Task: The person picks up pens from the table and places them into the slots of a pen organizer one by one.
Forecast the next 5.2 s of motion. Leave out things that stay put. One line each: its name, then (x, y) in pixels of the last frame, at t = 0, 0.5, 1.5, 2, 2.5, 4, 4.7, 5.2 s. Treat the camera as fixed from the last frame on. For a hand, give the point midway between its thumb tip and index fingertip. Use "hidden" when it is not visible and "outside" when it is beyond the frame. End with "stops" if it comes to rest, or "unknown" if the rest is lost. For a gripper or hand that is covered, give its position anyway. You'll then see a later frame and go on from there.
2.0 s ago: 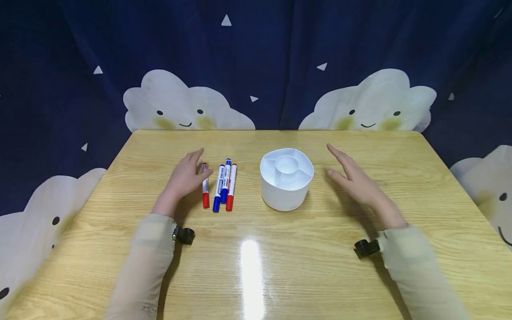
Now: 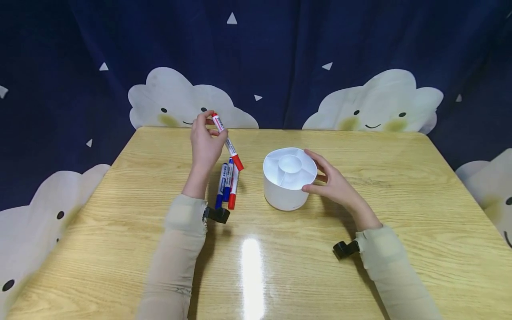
red-capped white marker: (228, 141) (241, 129) (264, 144) (270, 151) stops
blue-capped white marker: (222, 187) (222, 187) (222, 187) (222, 187) (222, 187) (220, 180) (231, 149) (257, 135)
left hand: (222, 121) (230, 109) (257, 128) (267, 142) (269, 149) (224, 160) (229, 129) (253, 114)

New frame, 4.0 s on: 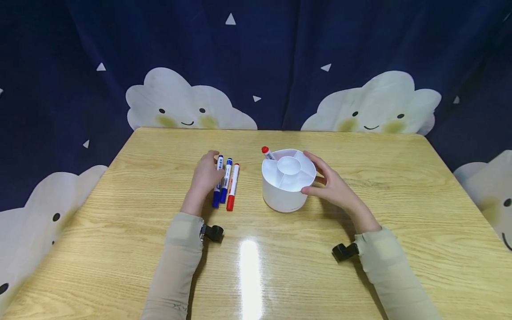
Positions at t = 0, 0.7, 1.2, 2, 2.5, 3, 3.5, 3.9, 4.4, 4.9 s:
blue-capped white marker: (218, 181) (229, 150) (255, 137) (290, 136) (301, 147) (302, 155) stops
left hand: (222, 161) (228, 130) (252, 115) (287, 115) (300, 126) (303, 141) (301, 147) (300, 145) (281, 136) (246, 136)

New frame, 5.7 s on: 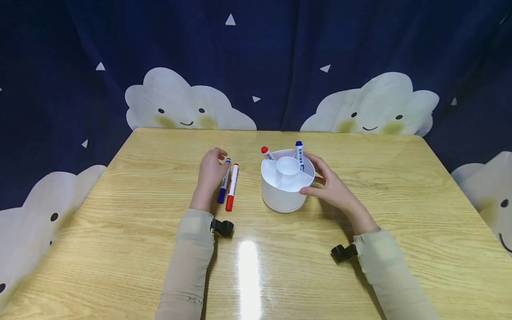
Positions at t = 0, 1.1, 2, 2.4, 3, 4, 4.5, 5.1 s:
blue-capped white marker: (225, 180) (225, 170) (239, 156) (243, 148) (261, 150) (267, 164) stops
left hand: (229, 159) (227, 149) (234, 134) (239, 126) (256, 127) (266, 150) (268, 151) (246, 151)

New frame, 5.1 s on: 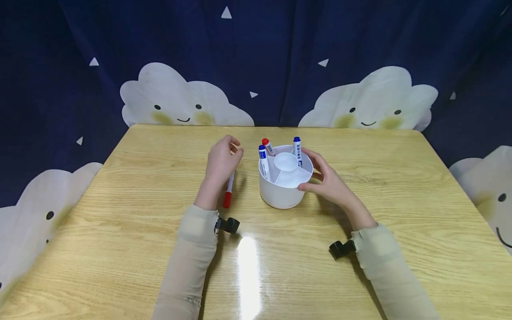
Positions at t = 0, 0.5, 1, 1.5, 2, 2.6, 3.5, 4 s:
red-capped white marker: (230, 188) (230, 188) (232, 181) (231, 168) (235, 157) (249, 154) (274, 158) (281, 172)
left hand: (243, 147) (237, 165) (236, 159) (231, 145) (231, 132) (241, 126) (259, 133) (273, 156)

